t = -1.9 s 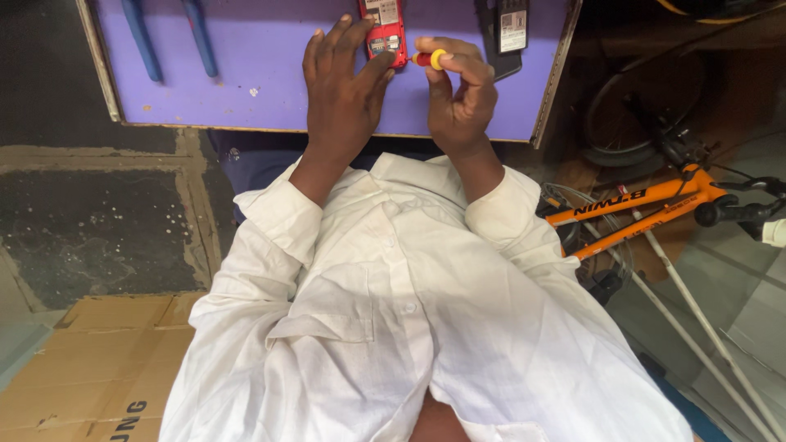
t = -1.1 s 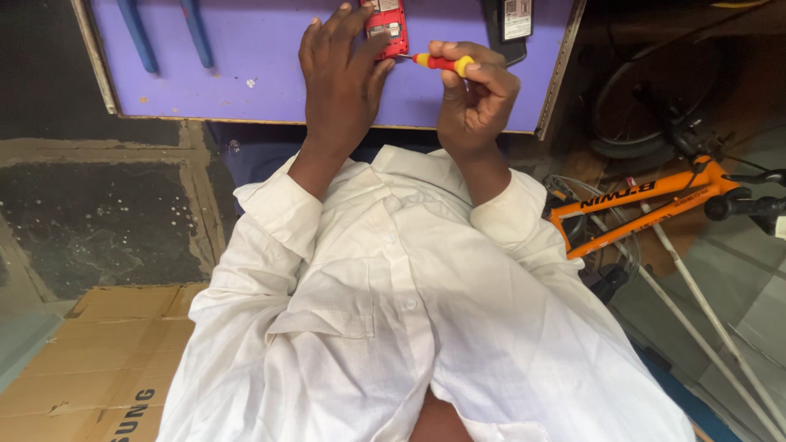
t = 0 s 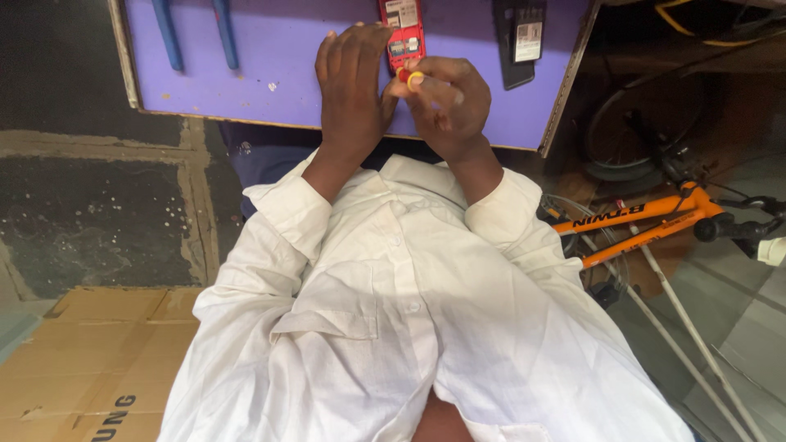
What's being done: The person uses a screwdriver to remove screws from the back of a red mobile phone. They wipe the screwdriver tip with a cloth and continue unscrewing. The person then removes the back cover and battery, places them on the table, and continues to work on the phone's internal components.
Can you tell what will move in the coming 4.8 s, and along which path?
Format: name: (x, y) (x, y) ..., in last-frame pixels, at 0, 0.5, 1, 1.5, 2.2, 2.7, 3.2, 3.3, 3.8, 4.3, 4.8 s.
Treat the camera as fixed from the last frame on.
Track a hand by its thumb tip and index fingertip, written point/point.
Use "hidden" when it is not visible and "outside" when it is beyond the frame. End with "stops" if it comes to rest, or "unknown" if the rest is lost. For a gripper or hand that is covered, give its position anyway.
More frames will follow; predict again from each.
red mobile phone: (403, 27) (398, 13) (400, 13) (400, 10) (402, 12) (406, 15) (410, 17) (409, 14) (406, 18) (415, 28) (414, 35)
red and yellow screwdriver: (409, 77) (390, 74) (403, 74) (392, 66) (399, 75) (404, 80) (409, 81) (409, 80) (408, 75) (435, 66) (473, 57)
left hand: (406, 75)/(386, 30) (391, 81)/(393, 42) (392, 80)/(394, 50) (390, 81)/(393, 47) (398, 75)/(396, 43) (401, 73)/(398, 47) (404, 73)/(401, 47) (404, 71)/(400, 48) (402, 73)/(398, 50) (403, 69)/(378, 13) (430, 70)/(390, 14)
right hand: (392, 87)/(426, 79) (377, 76)/(391, 74) (384, 74)/(401, 67) (375, 82)/(393, 67) (383, 77)/(403, 72) (389, 79)/(408, 73) (395, 80)/(417, 73) (395, 76)/(413, 72) (395, 82)/(421, 72) (436, 71)/(457, 66) (471, 64)/(501, 58)

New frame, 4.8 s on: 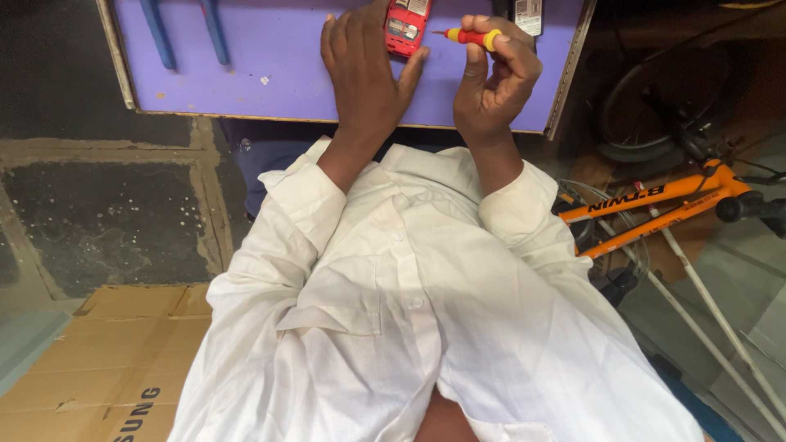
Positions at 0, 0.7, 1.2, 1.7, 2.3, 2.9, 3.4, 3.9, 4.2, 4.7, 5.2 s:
red mobile phone: (409, 18) (422, 30) (418, 32) (406, 37) (405, 35) stops
red and yellow screwdriver: (469, 37) (458, 58) (463, 35) (497, 51) (481, 56) (474, 58) (470, 56) (471, 44) (478, 36) (466, 61) (468, 55)
left hand: (428, 54)/outside (399, 60)/(384, 14) (398, 60)/(386, 15) (378, 62)/(363, 19) (376, 61)/(367, 12) (376, 61)/(366, 15) (377, 60)/(366, 14) (378, 60)/(367, 13) stops
right hand: (468, 44)/(498, 36) (455, 68)/(483, 60) (461, 46)/(491, 39) (495, 61)/(526, 54) (475, 62)/(502, 59) (453, 64)/(492, 65) (439, 58)/(486, 58) (457, 53)/(485, 41) (467, 46)/(493, 32) (447, 56)/(477, 52) (444, 60)/(478, 42)

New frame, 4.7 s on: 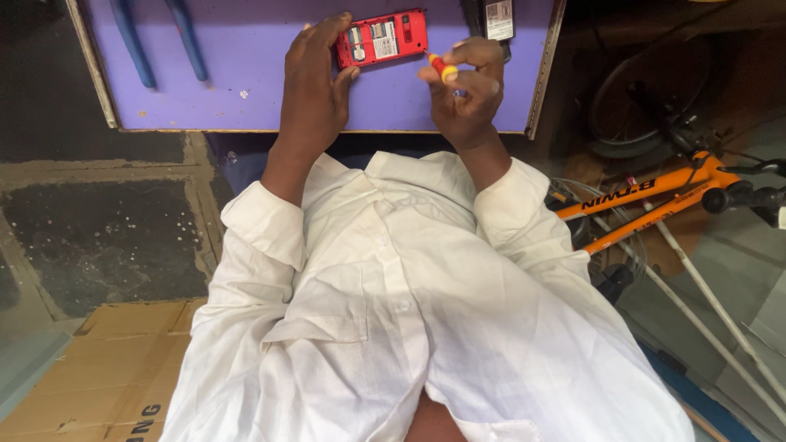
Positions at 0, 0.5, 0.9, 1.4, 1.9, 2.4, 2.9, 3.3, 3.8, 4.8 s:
red and yellow screwdriver: (441, 66) (443, 60) (441, 59) (440, 57) (446, 43) (449, 44) (449, 60) (459, 52) (463, 38) (453, 18)
left hand: (356, 68)/(343, 20) (355, 65)/(344, 19) (364, 74)/(349, 14) (370, 67)/(354, 7) (375, 68)/(359, 12) (378, 68)/(363, 13) (373, 69)/(357, 14) (371, 69)/(355, 20) (368, 70)/(358, 24) (369, 71)/(353, 30)
right hand: (422, 62)/(451, 56) (419, 66)/(451, 47) (420, 50)/(451, 45) (420, 57)/(450, 49) (431, 57)/(460, 41) (439, 48)/(468, 37) (435, 51)/(462, 49) (463, 59)/(480, 56) (467, 49)/(485, 45) (433, 25)/(466, 18)

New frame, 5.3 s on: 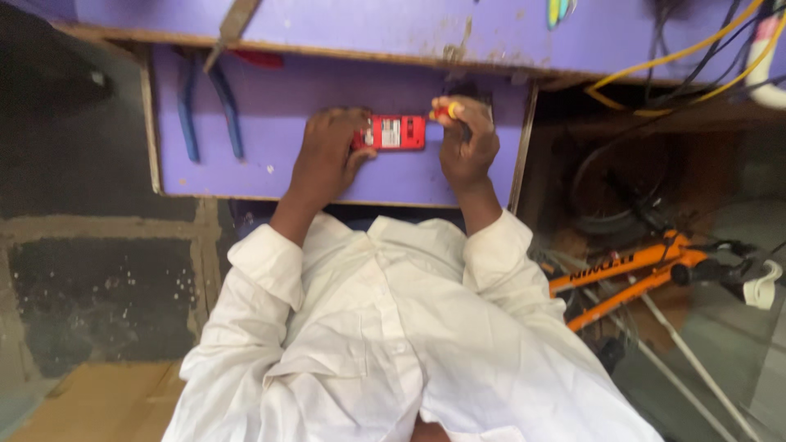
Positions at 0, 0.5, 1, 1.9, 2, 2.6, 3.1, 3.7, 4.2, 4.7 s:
red mobile phone: (389, 133) (388, 133) (388, 133) (388, 133) (388, 133) (389, 132) (390, 132) (389, 133) (381, 130) (418, 138)
red and yellow screwdriver: (446, 110) (443, 114) (441, 111) (438, 110) (444, 120) (440, 114) (443, 119) (514, 142) (509, 144) (504, 146)
black phone back cover: (464, 92) (464, 92) (464, 92) (464, 92) (464, 92) (464, 92) (464, 92) (464, 92) (430, 132) (416, 127)
phone battery with white label: (482, 112) (482, 112) (482, 112) (482, 112) (482, 112) (482, 112) (482, 112) (482, 112) (430, 128) (483, 119)
left hand: (377, 154)/(365, 123) (373, 154)/(363, 126) (374, 154)/(364, 125) (376, 154)/(363, 126) (376, 154)/(363, 126) (376, 154)/(365, 121) (377, 154)/(369, 118) (375, 155)/(366, 117) (365, 154)/(350, 115) (399, 149)/(392, 111)
right hand: (439, 105)/(456, 101) (413, 111)/(453, 104) (430, 112)/(448, 103) (429, 120)/(449, 108) (427, 124)/(453, 113) (430, 116)/(449, 106) (431, 122)/(459, 111) (484, 132)/(515, 109) (419, 148)/(437, 129) (472, 137)/(496, 120)

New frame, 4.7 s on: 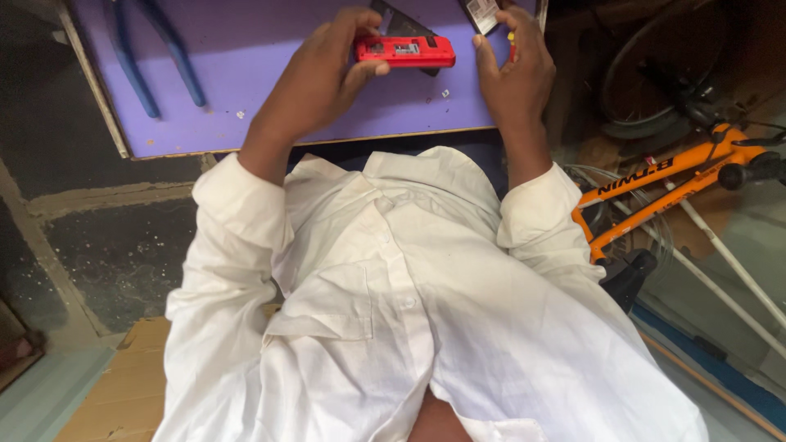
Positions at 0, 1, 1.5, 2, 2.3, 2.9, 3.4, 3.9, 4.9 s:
red mobile phone: (405, 52) (386, 18) (277, 28) (273, 29) (260, 25) (231, 52) (254, 56) (264, 54) (286, 48)
red and yellow screwdriver: (513, 47) (466, 23) (448, 35) (448, 49) (449, 50) hidden hidden hidden hidden
left hand: (384, 69)/(369, 20) (363, 44)/(343, 3) (297, 56)/(244, 8) (297, 44)/(240, 12) (289, 26)/(235, 15) (261, 53)/(210, 49) (279, 52)/(227, 52) (230, 65)/(234, 86) (231, 76)/(284, 94)
right hand: (474, 40)/(502, 13) (429, 6)/(445, 23) (408, 31)/(426, 8) (404, 54)/(430, 16) (407, 56)/(432, 18) (387, 68)/(398, 44) (375, 78)/(384, 54) (307, 73)/(314, 48) (316, 49)/(316, 30)

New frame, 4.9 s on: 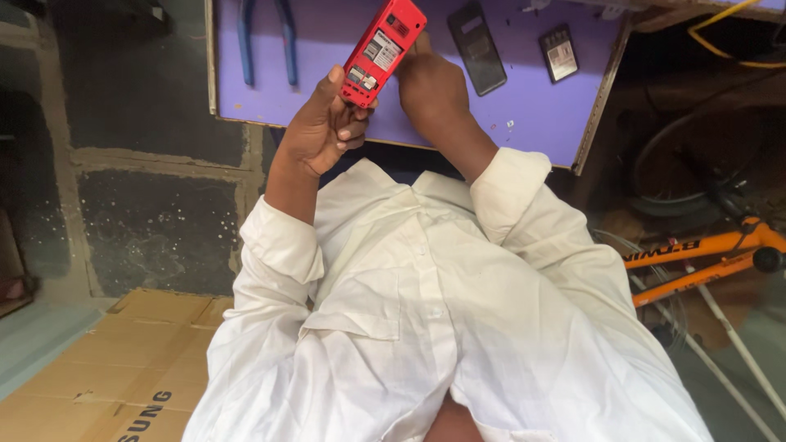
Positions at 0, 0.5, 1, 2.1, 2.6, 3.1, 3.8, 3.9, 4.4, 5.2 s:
red mobile phone: (382, 52) (393, 47) (394, 46) (441, 60) (463, 65) (441, 84) (454, 85) (459, 81) (460, 97) (441, 58)
red and yellow screwdriver: hidden hidden hidden (478, 113) (500, 116) (495, 144) (501, 136) (500, 133) (488, 135) (539, 123)
left hand: (330, 63)/(366, 91) (348, 54)/(386, 82) (350, 54)/(384, 87) (388, 74)/(432, 110) (407, 77)/(448, 100) (447, 58)/(458, 45) (465, 82)/(464, 58) (466, 90)/(464, 64) (471, 110)/(466, 87) (432, 39)/(459, 20)
right hand: (399, 63)/(403, 47) (397, 60)/(411, 47) (424, 48)/(438, 42) (449, 93)/(443, 94) (471, 97)/(465, 83) (457, 127)/(459, 97) (456, 147)/(484, 79) (457, 150)/(486, 70) (455, 155)/(484, 64) (589, 89)/(588, 60)

